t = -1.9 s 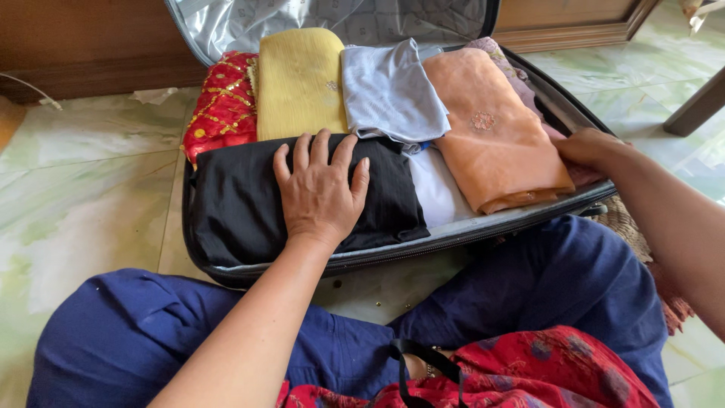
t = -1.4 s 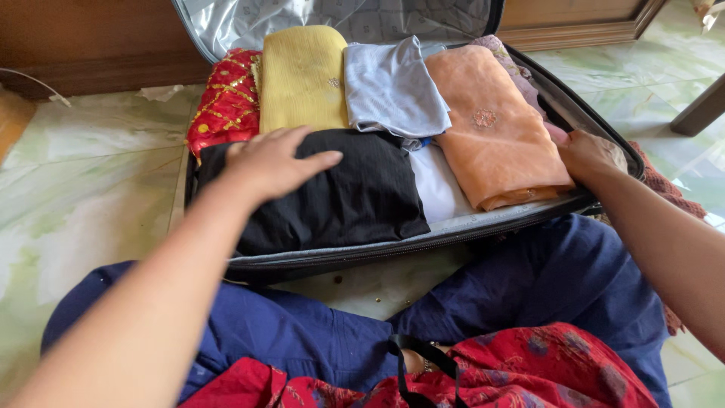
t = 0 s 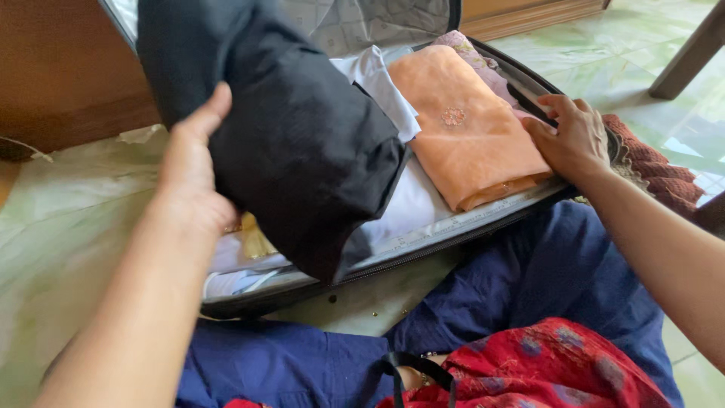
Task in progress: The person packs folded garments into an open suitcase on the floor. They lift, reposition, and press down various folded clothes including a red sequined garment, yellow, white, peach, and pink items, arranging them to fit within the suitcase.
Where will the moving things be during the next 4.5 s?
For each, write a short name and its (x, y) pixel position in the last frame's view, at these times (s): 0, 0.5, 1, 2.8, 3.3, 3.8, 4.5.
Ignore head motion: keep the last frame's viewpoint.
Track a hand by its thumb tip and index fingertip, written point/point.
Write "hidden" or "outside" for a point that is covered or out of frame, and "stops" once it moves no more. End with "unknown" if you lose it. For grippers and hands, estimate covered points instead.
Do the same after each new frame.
black folded garment: (278, 130) (324, 135) (290, 15) (379, 54) (375, 37) (370, 15) (354, 51)
left hand: (229, 90)/(255, 104) (280, 125)/(307, 126) (360, 1)/(375, 5) (384, 42)/(362, 36) unknown
right hand: (525, 123)/(545, 101) (523, 126)/(531, 112) (518, 128)/(523, 123) unknown

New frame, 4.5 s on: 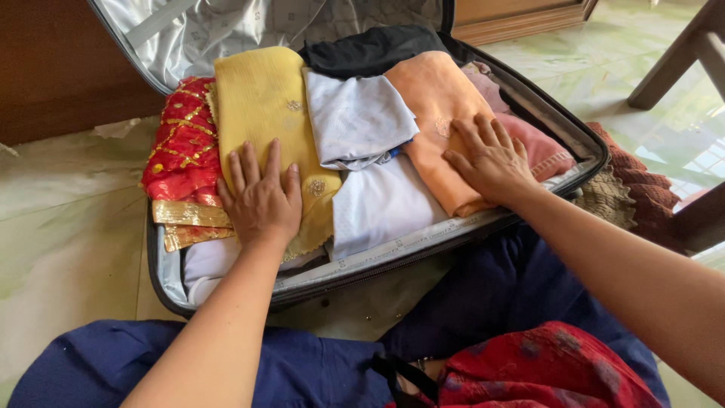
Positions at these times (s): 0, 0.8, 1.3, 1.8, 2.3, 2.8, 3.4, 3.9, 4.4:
red sequined garment: (185, 153) (185, 153) (201, 141) (201, 151) (201, 152) (202, 151) (200, 152) (202, 147) (206, 135)
left hand: (294, 168)/(272, 140) (286, 161)/(266, 140) (211, 147)/(187, 161) (218, 148)/(206, 159) (219, 147)/(216, 156) (227, 164)/(216, 171) (230, 165)/(206, 177) (232, 155)/(212, 163) (234, 148)/(225, 150)
right hand: (446, 157)/(458, 123) (440, 175)/(453, 127) (441, 166)/(456, 127) stops

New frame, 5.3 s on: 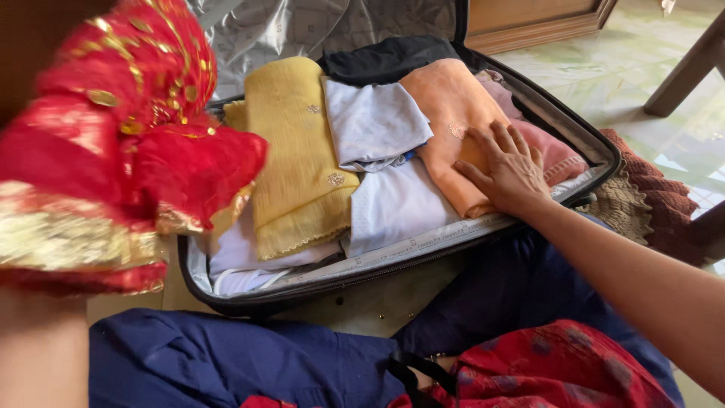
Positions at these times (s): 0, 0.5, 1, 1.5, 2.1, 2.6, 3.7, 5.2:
red sequined garment: (125, 147) (235, 153) (314, 217) (315, 217) (289, 223) (289, 222) (293, 218) (302, 215)
left hand: (179, 136)/(194, 130) (261, 176)/(287, 154) (276, 202)/(289, 203) (293, 206)/(291, 130) (320, 285)/(299, 176) (296, 287)/(279, 195) (306, 250)/(255, 185) (278, 240)/(212, 199)
right hand: (457, 169)/(474, 128) (434, 114)/(383, 128) (409, 141)/(357, 168) (358, 199)/(344, 196) (385, 184)/(372, 186) (372, 214)/(385, 176) (345, 257)/(317, 180) (353, 245)/(327, 165)

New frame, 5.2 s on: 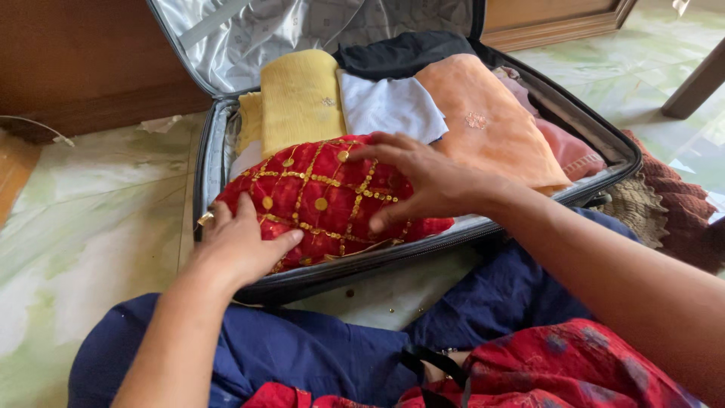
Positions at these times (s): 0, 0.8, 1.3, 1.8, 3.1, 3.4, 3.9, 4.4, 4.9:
yellow folded garment: (301, 102) (301, 102) (309, 89) (311, 95) (314, 90) (317, 90) (212, 103) (245, 117) (257, 116)
left hand: (298, 226)/(234, 184) (315, 185)/(297, 176) (306, 125)/(300, 113) (300, 122)/(281, 114) (313, 98)/(317, 108) (315, 90)/(312, 98) (188, 35)/(185, 41) (229, 105)/(223, 106) (233, 118)/(209, 104)
right hand: (374, 231)/(349, 152) (330, 214)/(328, 165) (331, 206)/(329, 158) stops

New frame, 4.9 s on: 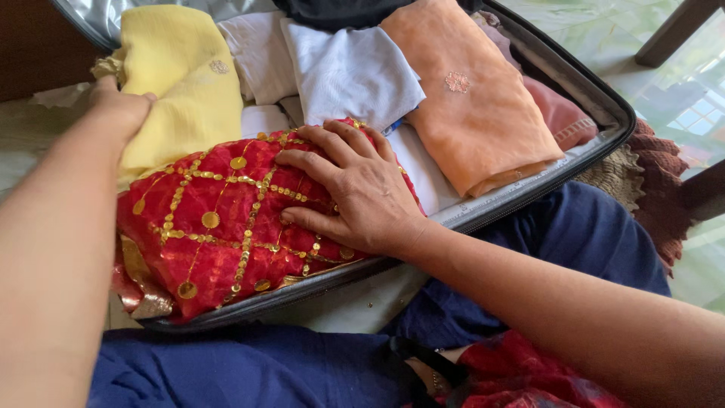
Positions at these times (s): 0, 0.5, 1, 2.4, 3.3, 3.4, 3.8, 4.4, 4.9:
yellow folded garment: (181, 93) (176, 97) (173, 100) (188, 105) (126, 136) stops
left hand: (151, 95)/(114, 76) (155, 136)/(146, 126) (163, 47)/(128, 25) (208, 78)/(175, 62) (259, 213)/(215, 159) (274, 237)/(217, 166) (290, 261)/(219, 172) (265, 297)/(185, 193) (263, 292)/(180, 191)
right hand: (284, 218)/(280, 156) (285, 222)/(280, 159) (286, 217)/(280, 155) (291, 208)/(286, 146) (333, 273)/(297, 175) (348, 275)/(305, 174) (338, 271)/(311, 177) (341, 284)/(315, 179) (345, 275)/(328, 174)

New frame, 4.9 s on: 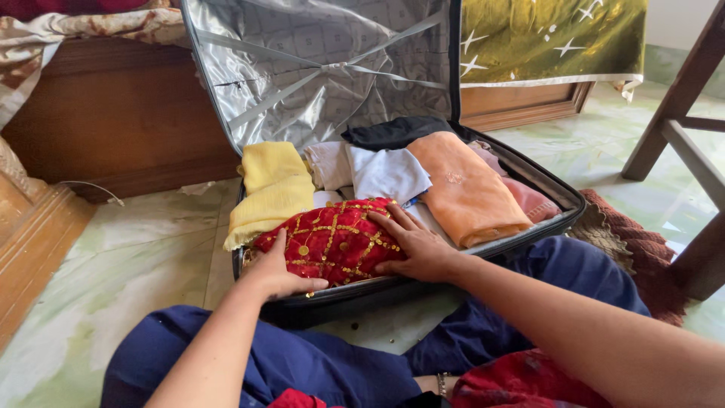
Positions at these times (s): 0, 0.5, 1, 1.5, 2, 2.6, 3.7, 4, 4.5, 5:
peach folded garment: (466, 187) (466, 187) (466, 187) (468, 182) (477, 181) (444, 174) (316, 163) (313, 162) (318, 161) (322, 158)
left hand: (323, 289)/(279, 225) (324, 292)/(279, 222) (321, 291)/(274, 219) (325, 292)/(275, 219) (325, 292)/(274, 221) (393, 199)/(362, 170) (305, 188)/(294, 170) (314, 188)/(301, 173) (338, 167)/(321, 153) (345, 155)/(325, 135)
right hand: (377, 274)/(370, 212) (382, 279)/(371, 211) (459, 195)/(469, 166) (470, 184)/(484, 177) (481, 166)/(478, 178) (432, 90)/(425, 100) (345, 172)/(348, 157) (333, 176)/(334, 144) (332, 199)/(335, 187) (334, 198)/(336, 191)

